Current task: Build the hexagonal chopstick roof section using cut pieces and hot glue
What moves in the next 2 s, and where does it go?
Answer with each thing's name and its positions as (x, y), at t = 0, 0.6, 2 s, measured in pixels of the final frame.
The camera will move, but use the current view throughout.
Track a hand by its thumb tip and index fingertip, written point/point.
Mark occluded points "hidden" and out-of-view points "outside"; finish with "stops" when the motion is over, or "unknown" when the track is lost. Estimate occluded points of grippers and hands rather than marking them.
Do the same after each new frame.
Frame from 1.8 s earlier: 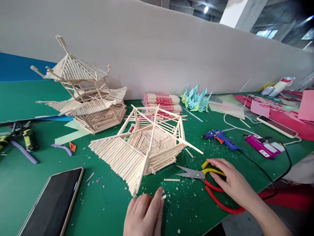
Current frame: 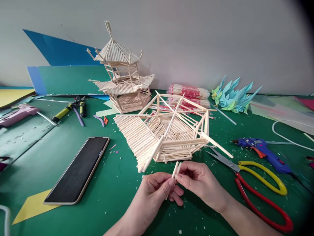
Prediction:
short chopstick piece: (175, 171) (174, 181) (180, 175)
left hand: (178, 178)/(183, 189) (181, 181)/(186, 198) (180, 182)/(183, 193)
right hand: (176, 175)/(178, 183) (177, 175)/(180, 187) (180, 169)/(185, 179)

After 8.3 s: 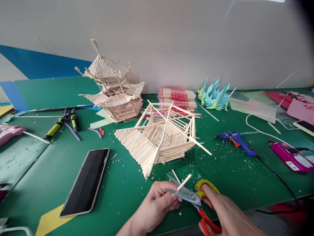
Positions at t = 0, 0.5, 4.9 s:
scissors with red and yellow handles: (196, 199) (197, 198) (219, 173)

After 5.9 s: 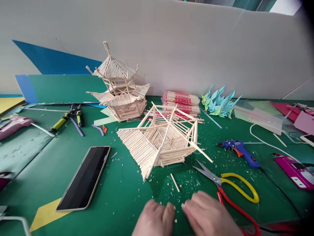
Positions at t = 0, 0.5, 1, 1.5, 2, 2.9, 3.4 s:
short chopstick offcut: hidden (167, 191) (167, 179) (169, 175) (164, 174) (192, 157) (205, 149)
left hand: (161, 211)/(168, 208) (170, 190)/(174, 198) (167, 183)/(170, 187) (167, 178)/(170, 181) (164, 178)/(167, 177) (208, 163)/(206, 160) (213, 203)/(209, 189)
right hand: (191, 201)/(195, 217) (187, 179)/(183, 182) (184, 176)/(180, 173) (215, 162)/(211, 157) (203, 151)/(199, 150) (208, 148)/(206, 150) (204, 131)/(202, 127)

